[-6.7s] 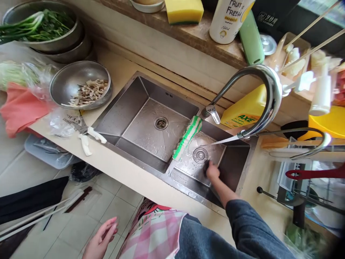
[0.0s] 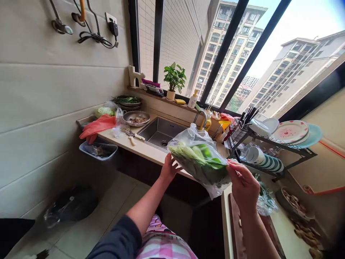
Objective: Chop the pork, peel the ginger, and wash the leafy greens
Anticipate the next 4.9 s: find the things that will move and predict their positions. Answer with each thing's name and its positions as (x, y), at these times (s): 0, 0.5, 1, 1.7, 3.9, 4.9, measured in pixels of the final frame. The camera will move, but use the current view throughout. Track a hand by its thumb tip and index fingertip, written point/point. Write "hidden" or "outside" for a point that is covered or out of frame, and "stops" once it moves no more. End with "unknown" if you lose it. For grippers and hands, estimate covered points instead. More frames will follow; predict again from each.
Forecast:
large clear plastic bag: (198, 155) (202, 140) (213, 138) (211, 136) (188, 157) (46, 196)
bunch of leafy greens: (198, 163) (202, 156) (207, 155) (196, 154) (196, 157) (196, 157)
left hand: (171, 153)/(173, 153) (193, 145)/(191, 145) (193, 144)/(192, 146) (210, 123)/(208, 125) (188, 154)/(188, 155) (44, 189)/(44, 194)
right hand: (228, 168)/(228, 165) (208, 127)/(208, 129) (226, 126)/(227, 127) (218, 142)/(216, 144) (192, 150)/(189, 151) (124, 138)/(127, 137)

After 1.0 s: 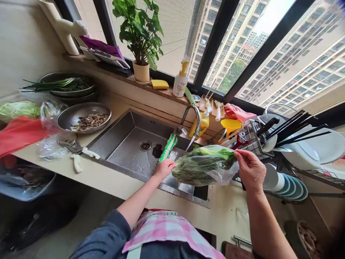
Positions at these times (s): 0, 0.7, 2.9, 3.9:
large clear plastic bag: (208, 165) (204, 161) (158, 214) outside
bunch of leafy greens: (201, 167) (185, 166) (186, 170) (186, 170)
left hand: (176, 166)/(174, 169) (205, 142)/(201, 144) (155, 219)/(158, 212) outside
right hand: (236, 153)/(236, 151) (217, 168)/(213, 168) (168, 193)/(166, 187) (41, 175)/(60, 165)

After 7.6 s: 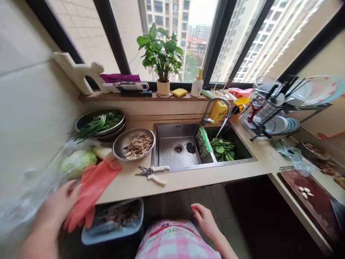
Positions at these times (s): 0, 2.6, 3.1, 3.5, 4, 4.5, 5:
round metal colander: (134, 144) hidden hidden hidden (236, 142) (282, 145) (294, 155)
pile of torn mushrooms: (139, 146) hidden hidden hidden (232, 146) (272, 147) (296, 155)
light blue plate: (339, 88) (339, 88) outside (308, 123) (265, 164) (266, 172) (253, 169)
right hand: (197, 210)/(192, 209) outside outside unknown

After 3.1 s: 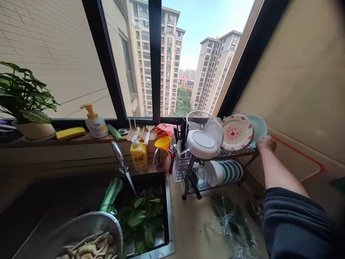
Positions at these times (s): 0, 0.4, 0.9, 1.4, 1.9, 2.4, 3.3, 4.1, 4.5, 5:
round metal colander: hidden hidden (101, 234) (154, 253) outside outside outside outside stops
pile of torn mushrooms: hidden hidden (104, 237) (156, 246) outside (186, 257) (186, 248) outside outside outside
light blue plate: (259, 129) (227, 181) outside outside outside stops

